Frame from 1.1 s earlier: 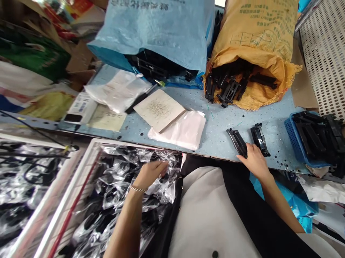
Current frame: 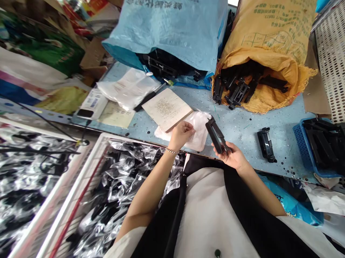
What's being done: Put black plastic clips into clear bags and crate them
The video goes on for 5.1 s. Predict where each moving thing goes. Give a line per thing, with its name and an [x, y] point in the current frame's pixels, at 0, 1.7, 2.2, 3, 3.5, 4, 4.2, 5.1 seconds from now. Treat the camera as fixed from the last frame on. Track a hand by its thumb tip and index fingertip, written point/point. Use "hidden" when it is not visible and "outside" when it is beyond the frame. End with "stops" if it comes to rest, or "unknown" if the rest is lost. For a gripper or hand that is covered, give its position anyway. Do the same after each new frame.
black plastic clip: [266, 145] [266, 145] [266, 145] [253, 142] [238, 135] [205, 140] [208, 140] [201, 140]
clear plastic bag: hidden hidden hidden [196, 130] [197, 131] [195, 128] [196, 130] [197, 137]

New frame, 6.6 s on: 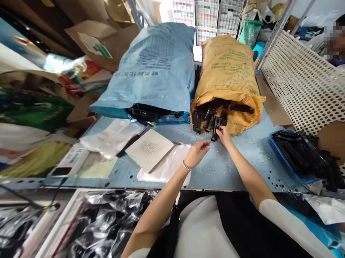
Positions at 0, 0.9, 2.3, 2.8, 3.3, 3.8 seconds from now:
black plastic clip: [216, 128] [215, 157] [220, 168] [220, 168] [218, 167] [235, 171]
black plastic clip: hidden hidden [223, 132] [220, 145] [224, 159] [227, 171]
left hand: [211, 147]/[210, 143] [221, 148]/[220, 148] [216, 138]/[213, 131] [222, 150]/[214, 135] unknown
right hand: [215, 128]/[216, 127] [220, 166]/[222, 165] [225, 138]/[222, 136] [226, 136]/[223, 147] [207, 163]/[213, 165] [211, 126]/[214, 121]

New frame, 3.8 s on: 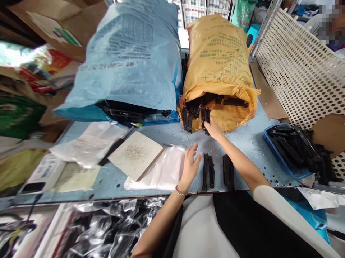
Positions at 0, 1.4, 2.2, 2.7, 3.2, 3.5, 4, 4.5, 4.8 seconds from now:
black plastic clip: [205, 120] [199, 170] [214, 173] stops
black plastic clip: [236, 102] [236, 102] [207, 148] [201, 152] [201, 155] [196, 156] [186, 156] [202, 170] [202, 170]
black plastic clip: hidden hidden hidden hidden hidden hidden hidden [195, 116] [191, 144]
left hand: [202, 152]/[199, 144] [193, 162]/[190, 155] [212, 149]/[201, 136] [206, 155]/[196, 138] [207, 156]/[197, 139] [202, 151]/[196, 139] [189, 154]/[188, 147] [192, 152]/[191, 144] [194, 145]/[197, 139]
right hand: [203, 124]/[207, 118] [227, 112]/[226, 106] [216, 142]/[216, 143] [208, 141]/[210, 148] [207, 144]/[211, 149] [204, 157]/[209, 160] [199, 146]/[204, 152] [194, 117]/[197, 123] [201, 151]/[205, 157]

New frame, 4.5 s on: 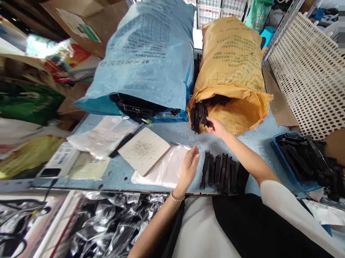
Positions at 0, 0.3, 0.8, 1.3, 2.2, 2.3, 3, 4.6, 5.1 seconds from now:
black plastic clip: [204, 117] [199, 146] [202, 159] [211, 167] [204, 172] [205, 167] [205, 202] [182, 175] [126, 239]
clear plastic bag: hidden hidden hidden hidden hidden hidden hidden [168, 168] [121, 236]
left hand: [199, 153]/[198, 145] [203, 147]/[205, 141] [209, 157]/[207, 149] unknown
right hand: [203, 118]/[205, 124] [209, 153]/[211, 160] [210, 155]/[212, 164] [210, 183]/[212, 197] [209, 197]/[214, 201] [213, 187]/[212, 198] [225, 196]/[218, 180] [188, 175]/[183, 190] [200, 182]/[201, 174]

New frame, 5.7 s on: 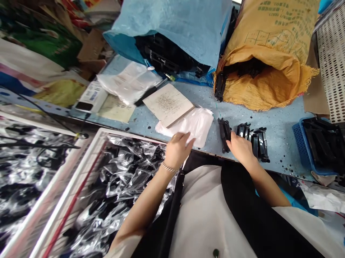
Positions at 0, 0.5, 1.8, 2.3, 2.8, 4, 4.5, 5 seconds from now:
black plastic clip: [253, 144] [253, 144] [253, 144] [253, 144] [253, 144] [253, 144] [253, 144] [244, 143]
black plastic clip: [243, 133] [243, 133] [243, 133] [242, 139] [234, 135] [208, 138] [161, 168] hidden
black plastic clip: [225, 135] [215, 131] [205, 127] hidden hidden hidden hidden hidden
clear plastic bag: [194, 127] [196, 127] [201, 126] hidden hidden hidden hidden hidden
clear plastic bag: hidden hidden hidden hidden [193, 128] [196, 125] [154, 166] hidden
left hand: [191, 142]/[190, 141] [194, 127]/[191, 126] [210, 155]/[221, 143] [152, 205]/[155, 209] [180, 162]/[181, 164] [199, 145]/[210, 135] [177, 174]/[179, 167] unknown
right hand: [228, 141]/[230, 134] [216, 138]/[212, 141] [209, 141]/[208, 141] [237, 136]/[229, 131] [240, 129]/[234, 128] [208, 142]/[210, 147] [220, 156]/[215, 152] [246, 150]/[249, 152]

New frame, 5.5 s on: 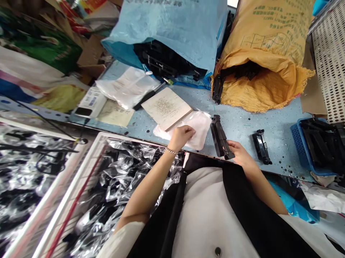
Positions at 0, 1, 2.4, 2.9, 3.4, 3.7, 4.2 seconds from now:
black plastic clip: [261, 147] [261, 147] [261, 147] [260, 143] [242, 136] [243, 137] [205, 143]
black plastic clip: [220, 137] [209, 141] [210, 137] hidden hidden hidden hidden
clear plastic bag: [195, 130] [194, 130] [205, 133] hidden hidden hidden hidden
left hand: [195, 133]/[193, 134] [181, 130]/[187, 129] [209, 165]/[224, 155] unknown
right hand: [221, 147]/[221, 149] [211, 148]/[210, 150] [210, 151]/[210, 149] [253, 138]/[257, 132] [244, 145]/[242, 143] [248, 145]/[249, 144] [210, 155]/[211, 153]

